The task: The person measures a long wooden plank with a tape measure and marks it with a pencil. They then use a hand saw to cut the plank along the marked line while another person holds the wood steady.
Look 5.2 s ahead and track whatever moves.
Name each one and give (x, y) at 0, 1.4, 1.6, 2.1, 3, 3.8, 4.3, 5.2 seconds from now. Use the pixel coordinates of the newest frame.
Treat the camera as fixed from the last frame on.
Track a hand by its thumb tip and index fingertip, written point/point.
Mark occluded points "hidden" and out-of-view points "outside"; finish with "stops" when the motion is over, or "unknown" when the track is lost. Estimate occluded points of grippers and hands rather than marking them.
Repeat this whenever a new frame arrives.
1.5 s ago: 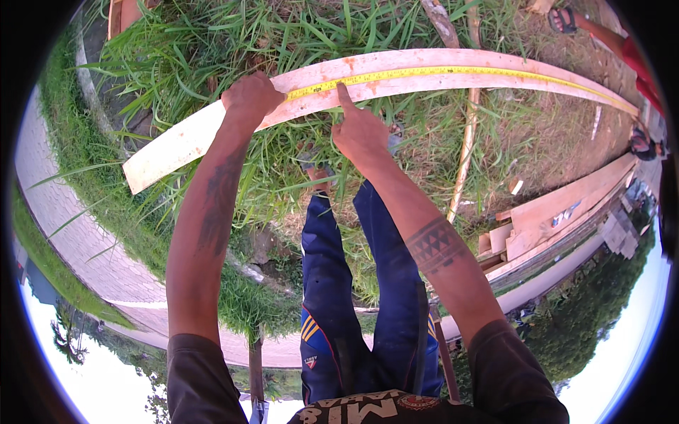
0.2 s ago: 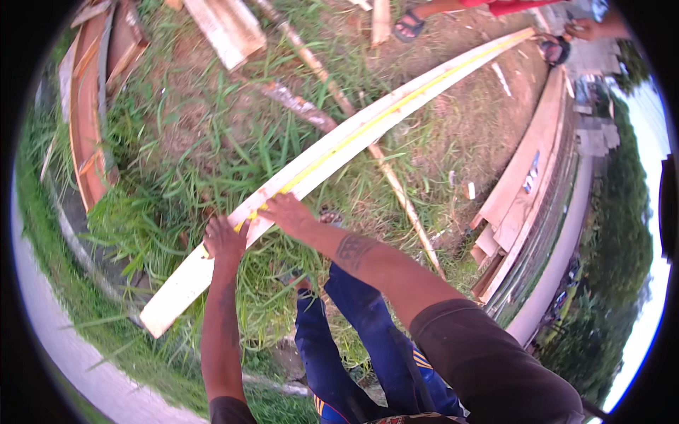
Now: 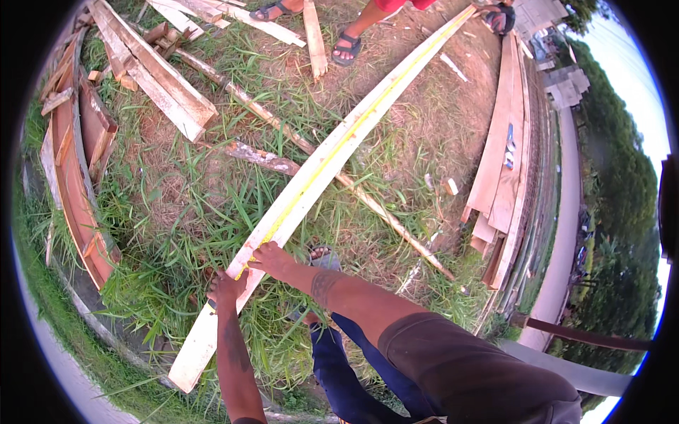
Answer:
yellow and black tape measure: (234, 276) (197, 309) (198, 322) (232, 293) (213, 312) (216, 306) (215, 306) (211, 302)
left hand: (247, 271)/(216, 268) (207, 286)/(200, 286) (203, 297)/(195, 298) (236, 279)/(212, 280) (246, 277)/(221, 279) (243, 266)/(231, 270) stops
right hand: (265, 266)/(249, 262) (437, 175)/(436, 175) (430, 184)/(431, 185) (452, 213)/(449, 212) (468, 182)/(471, 177) (238, 252)/(244, 257) (251, 263)/(249, 256) (253, 262)/(252, 256)

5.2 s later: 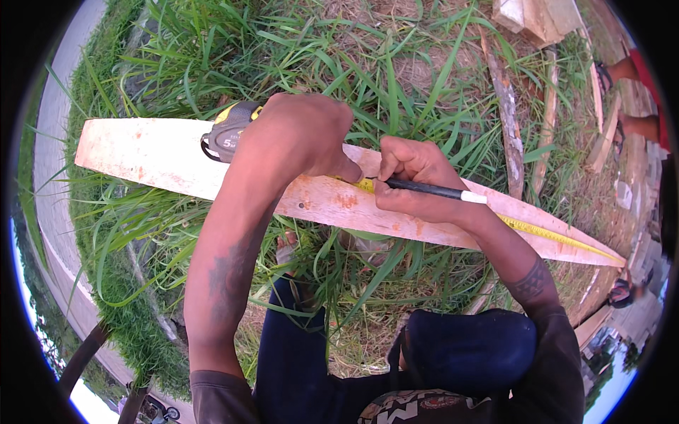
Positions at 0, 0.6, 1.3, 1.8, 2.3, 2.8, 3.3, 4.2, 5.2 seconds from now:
yellow and black tape measure: (231, 131) (229, 132) (228, 131) (217, 142) (208, 186) (210, 185) (210, 180) (210, 181) (281, 286)
black marker pen with white end: (433, 190) (432, 187) (435, 190) (435, 199) (427, 249) (426, 233) (426, 236) (427, 237) (448, 297)
left hand: (347, 178)/(318, 146) (344, 177)/(319, 142) (343, 176)/(319, 139) (318, 175)/(352, 164) (294, 222)/(345, 206) (304, 224)/(348, 212) (302, 222)/(346, 213) (298, 219)/(346, 214) (269, 282)/(323, 247)
right hand: (375, 195)/(389, 189) (374, 194)/(388, 188) (376, 195)/(390, 184) (375, 193)/(391, 184) (371, 240)/(386, 228) (371, 236)/(381, 227) (370, 235)/(385, 228) (370, 234)/(379, 225) (420, 294)/(433, 278)

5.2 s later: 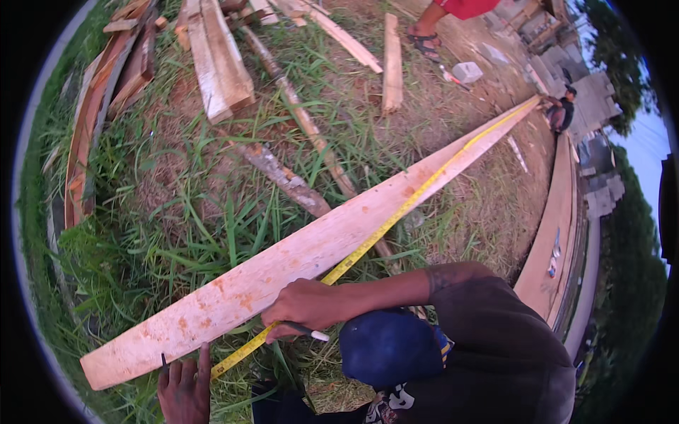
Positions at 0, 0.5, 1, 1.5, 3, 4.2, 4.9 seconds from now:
yellow and black tape measure: (206, 376) (230, 359) (244, 365) (288, 368) hidden outside outside
black marker pen with white end: (304, 330) (292, 347) (345, 329) (421, 399) (565, 253) (582, 243) (601, 319)
left hand: (204, 379)/(206, 349) (207, 401)/(184, 375) (227, 420)/(211, 388) (328, 395)/(278, 332) outside outside/(487, 410) outside/(450, 413)
right hand: (274, 342)/(285, 326) (286, 345)/(296, 330) (334, 325)/(343, 314) (379, 363)/(356, 331) (566, 237)/(552, 244) (583, 241)/(560, 252) (620, 277)/(597, 291)

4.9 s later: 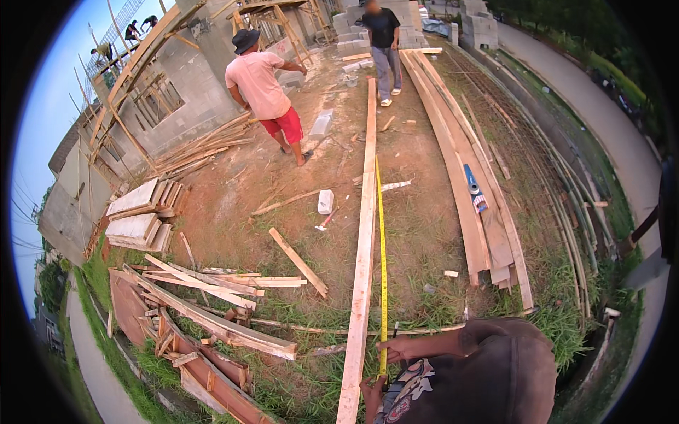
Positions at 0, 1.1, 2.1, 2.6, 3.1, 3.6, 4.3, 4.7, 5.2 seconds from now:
yellow and black tape measure: (381, 382) (382, 386) (388, 382) (390, 385) (393, 391) (390, 385) (392, 376) (384, 379) (392, 362)
black marker pen with white end: (394, 334) (398, 335) (408, 319) (409, 323) (401, 301) (399, 317) (403, 339) (404, 359) (402, 343)
left hand: (380, 383)/(369, 379) (384, 384)/(371, 383) (393, 380)/(378, 379) (394, 384)/(379, 381) (400, 391)/(383, 388) (396, 386)/(379, 382) (390, 371)/(378, 370) (388, 366)/(378, 366) (386, 358)/(379, 358)
right hand: (374, 333)/(375, 338) (376, 344)/(379, 347) (382, 319)/(384, 323) (388, 327)/(387, 331) (378, 317)/(379, 320) (376, 334)/(375, 336) (386, 354)/(383, 353) (383, 360)/(395, 362) (386, 355)/(395, 360)

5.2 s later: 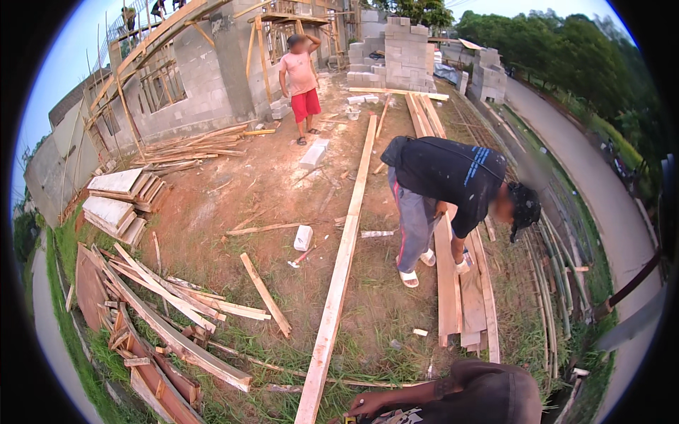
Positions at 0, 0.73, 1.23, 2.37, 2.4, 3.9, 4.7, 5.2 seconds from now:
yellow and black tape measure: (349, 420) outside outside hidden hidden hidden (328, 339) (298, 303)
black marker pen with white end: (362, 405) (361, 384) (333, 367) (363, 357) (361, 354) (346, 340) (371, 330) (396, 318)
left hand: (344, 416)/(337, 413) outside outside outside outside outside/(298, 420) (336, 340)/(320, 338) (316, 314)/(297, 306)
right hand: (344, 415)/(352, 419) (357, 390)/(351, 383) (329, 375)/(323, 358) (354, 365)/(361, 370) (352, 359)/(360, 363) (337, 341)/(343, 347) (366, 332)/(364, 333) (387, 321)/(395, 329)

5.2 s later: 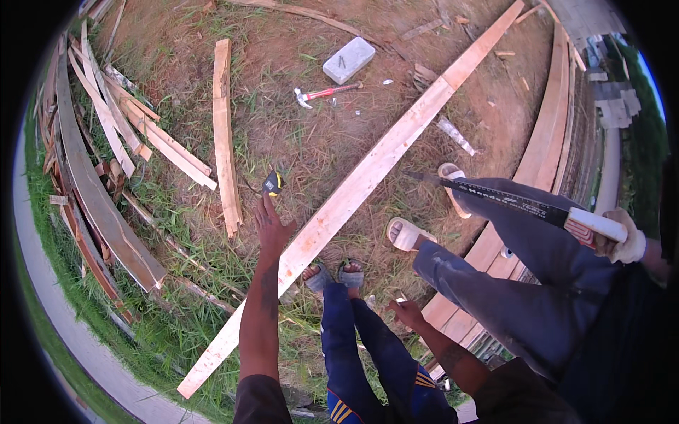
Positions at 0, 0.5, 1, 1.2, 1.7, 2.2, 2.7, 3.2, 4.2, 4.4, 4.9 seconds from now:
black marker pen with white end: (400, 300) (379, 196) (412, 187) (427, 183) (465, 172) (453, 218) (425, 297) (331, 343) (254, 367) (252, 364) (248, 367)
long pale wooden plank: (361, 182) (352, 199) (363, 189) (365, 190) (367, 175) (252, 314) stops
hand saw with stars-and-stripes handle: (530, 207) (530, 207) (530, 207) (530, 207) (530, 207) (530, 207) (428, 240) (255, 393) (236, 351) stops
left hand: (293, 223)/(266, 196) (288, 271)/(272, 263) (293, 276)/(277, 267) (305, 264)/(286, 258) (305, 243)/(289, 233) (398, 256)/(391, 246) (401, 342)/(366, 300) outside (204, 343)/(199, 341) (218, 348)/(201, 340) (235, 359)/(214, 341)
right hand: (389, 301)/(388, 309) (368, 188)/(366, 197) (370, 182)/(367, 191) (384, 170)/(375, 179) (452, 161)/(449, 163) (539, 155)/(528, 154) (452, 253)/(431, 259) (252, 399)/(251, 409) (245, 369)/(256, 371) (244, 365)/(255, 368) (241, 367)/(250, 372)

